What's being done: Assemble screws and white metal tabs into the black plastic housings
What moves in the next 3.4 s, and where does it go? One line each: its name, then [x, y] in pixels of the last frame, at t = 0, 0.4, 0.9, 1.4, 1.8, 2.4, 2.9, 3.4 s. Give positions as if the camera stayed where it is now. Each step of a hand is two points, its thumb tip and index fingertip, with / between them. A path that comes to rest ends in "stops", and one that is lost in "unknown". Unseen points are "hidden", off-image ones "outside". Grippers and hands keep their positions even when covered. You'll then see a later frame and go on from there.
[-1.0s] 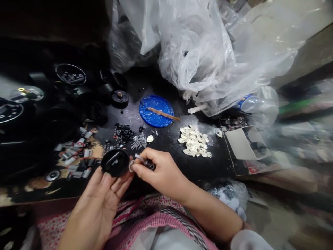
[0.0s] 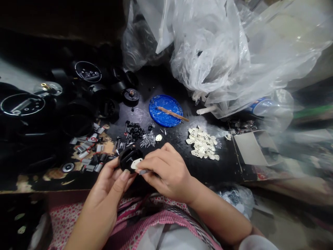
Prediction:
round black plastic housing: [131, 159] [132, 167] hidden hidden hidden hidden hidden hidden
round black plastic housing: hidden hidden outside [59, 177] [100, 186] [45, 195] [75, 182] [61, 168]
small screwdriver: [146, 172] [146, 179] [137, 208] [137, 176] [129, 170] [97, 166] [126, 165] hidden
left hand: [127, 169]/[123, 158] [136, 167]/[129, 166] unknown
right hand: [141, 168]/[137, 168] [142, 174]/[138, 173] [123, 202]/[118, 202] [126, 179]/[121, 182] [105, 189]/[112, 181] [94, 173]/[101, 165] [112, 171]/[109, 169] [116, 148]/[114, 146]

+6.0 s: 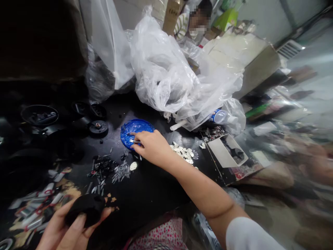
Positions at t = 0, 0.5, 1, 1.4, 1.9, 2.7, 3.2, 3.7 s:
round black plastic housing: hidden hidden [84, 211] [81, 212] [83, 222] [50, 244] [40, 230] [51, 231]
small screwdriver: hidden [134, 137] [137, 148] [121, 180] [115, 203] [96, 180] [92, 194] [102, 210]
small gray cylinder with red ring: hidden hidden [121, 156] [93, 198] [92, 212] hidden hidden hidden
right hand: [133, 144]/[135, 142] [130, 141]/[131, 138] [125, 152]/[130, 154] [99, 192]/[106, 192] [95, 214]/[99, 207] [98, 186]/[92, 185] [76, 204]/[83, 197] [78, 224]/[79, 217]

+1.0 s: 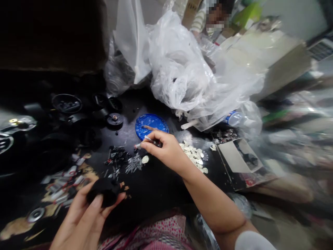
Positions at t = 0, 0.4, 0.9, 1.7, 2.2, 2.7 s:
round black plastic housing: [104, 192] [103, 192] [103, 202] [77, 216] [68, 202] [77, 205]
small screwdriver: [153, 141] [140, 169] [134, 189] [114, 166] [111, 178] [121, 193]
small gray cylinder with red ring: [137, 147] [116, 181] [114, 193] hidden hidden hidden
left hand: [103, 190]/[100, 177] [102, 192]/[106, 182] [101, 206]/[99, 189] [80, 211]/[77, 197] [72, 201]/[73, 185] [77, 203]/[78, 185]
right hand: [141, 144]/[145, 146] [121, 176]/[126, 177] [117, 195]/[119, 190] [115, 172]/[110, 170] [97, 185]/[102, 180] [101, 202]/[101, 197]

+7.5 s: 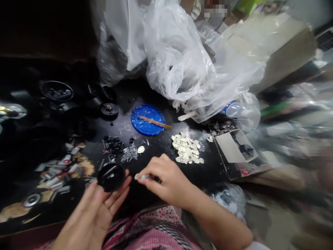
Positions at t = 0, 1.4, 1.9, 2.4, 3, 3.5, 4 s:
round black plastic housing: hidden outside outside [58, 210] [24, 234] [55, 208] [41, 180]
small screwdriver: [149, 177] [120, 206] [99, 199] [75, 208] [53, 194] [82, 194] hidden
white metal tab: [137, 177] [110, 192] hidden hidden hidden hidden hidden
right hand: [143, 175]/[142, 174] [112, 204]/[109, 208] [96, 209]/[75, 209] [49, 236]/[51, 223] [48, 206]/[60, 199] [67, 208]/[68, 203] [96, 148]/[101, 146]

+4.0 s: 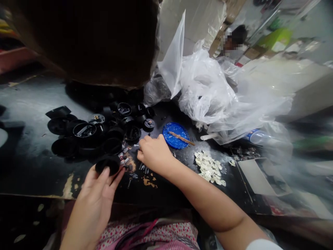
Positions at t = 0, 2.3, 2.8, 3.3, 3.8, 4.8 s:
round black plastic housing: [108, 165] [138, 172] [147, 170] [147, 177] [147, 198] [135, 173]
small screwdriver: hidden [179, 132] [176, 155] [173, 165] [171, 177] [163, 170]
small gray cylinder with red ring: hidden [169, 134] [159, 158] [160, 168] hidden hidden
left hand: [108, 164]/[106, 156] [141, 170]/[136, 160] [148, 168]/[147, 163] [149, 174]/[145, 167] [147, 188]/[146, 184] [138, 171]/[138, 164]
right hand: [140, 149]/[142, 149] [172, 133]/[173, 134] [163, 157]/[164, 157] [160, 176]/[158, 168] [157, 183]/[155, 184] [150, 176]/[152, 174]

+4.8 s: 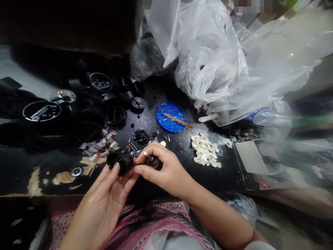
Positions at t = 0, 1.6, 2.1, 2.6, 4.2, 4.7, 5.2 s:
round black plastic housing: [120, 162] hidden hidden hidden hidden hidden [136, 164]
small screwdriver: [151, 160] [152, 178] [148, 178] [140, 156] [170, 160] [195, 144] [170, 158]
right hand: [135, 168]/[138, 165] [143, 182]/[137, 173] [145, 187]/[140, 182] [143, 158]/[142, 159] [172, 155]/[166, 149] [195, 145]/[188, 139] [162, 159]/[164, 158]

